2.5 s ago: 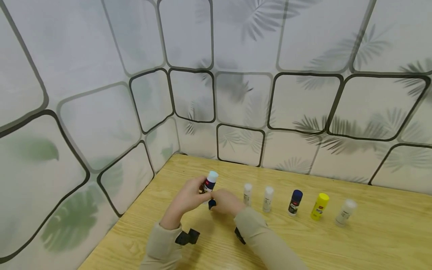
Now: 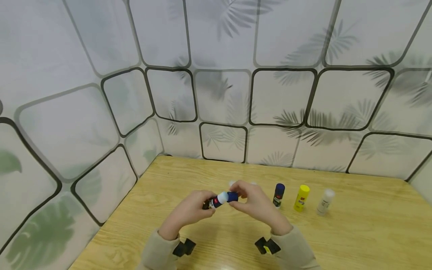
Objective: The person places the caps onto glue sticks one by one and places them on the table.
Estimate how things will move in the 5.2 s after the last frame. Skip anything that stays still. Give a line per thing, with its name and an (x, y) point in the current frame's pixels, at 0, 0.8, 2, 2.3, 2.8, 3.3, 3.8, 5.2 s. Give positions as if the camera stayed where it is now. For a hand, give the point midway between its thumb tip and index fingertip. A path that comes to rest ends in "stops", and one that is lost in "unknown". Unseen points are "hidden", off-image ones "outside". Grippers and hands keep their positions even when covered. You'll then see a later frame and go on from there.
dark blue glue stick: (215, 201) (217, 203) (218, 204) (220, 203) (223, 202) (223, 202) (212, 190) hidden
dark blue glue stick cap: (233, 197) (233, 197) (232, 198) (234, 197) (235, 196) (230, 195) (214, 181) hidden
left hand: (217, 206) (219, 206) (223, 206) (225, 205) (229, 203) (227, 203) (215, 189) unknown
right hand: (229, 198) (232, 197) (232, 198) (234, 199) (233, 196) (233, 194) (255, 202) unknown

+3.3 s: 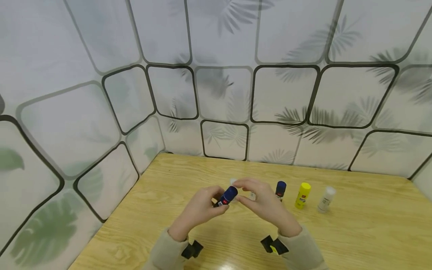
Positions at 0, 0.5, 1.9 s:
dark blue glue stick: (224, 200) (213, 187) hidden
dark blue glue stick cap: (231, 193) (215, 179) hidden
left hand: (228, 201) (216, 187) unknown
right hand: (234, 192) (256, 200) unknown

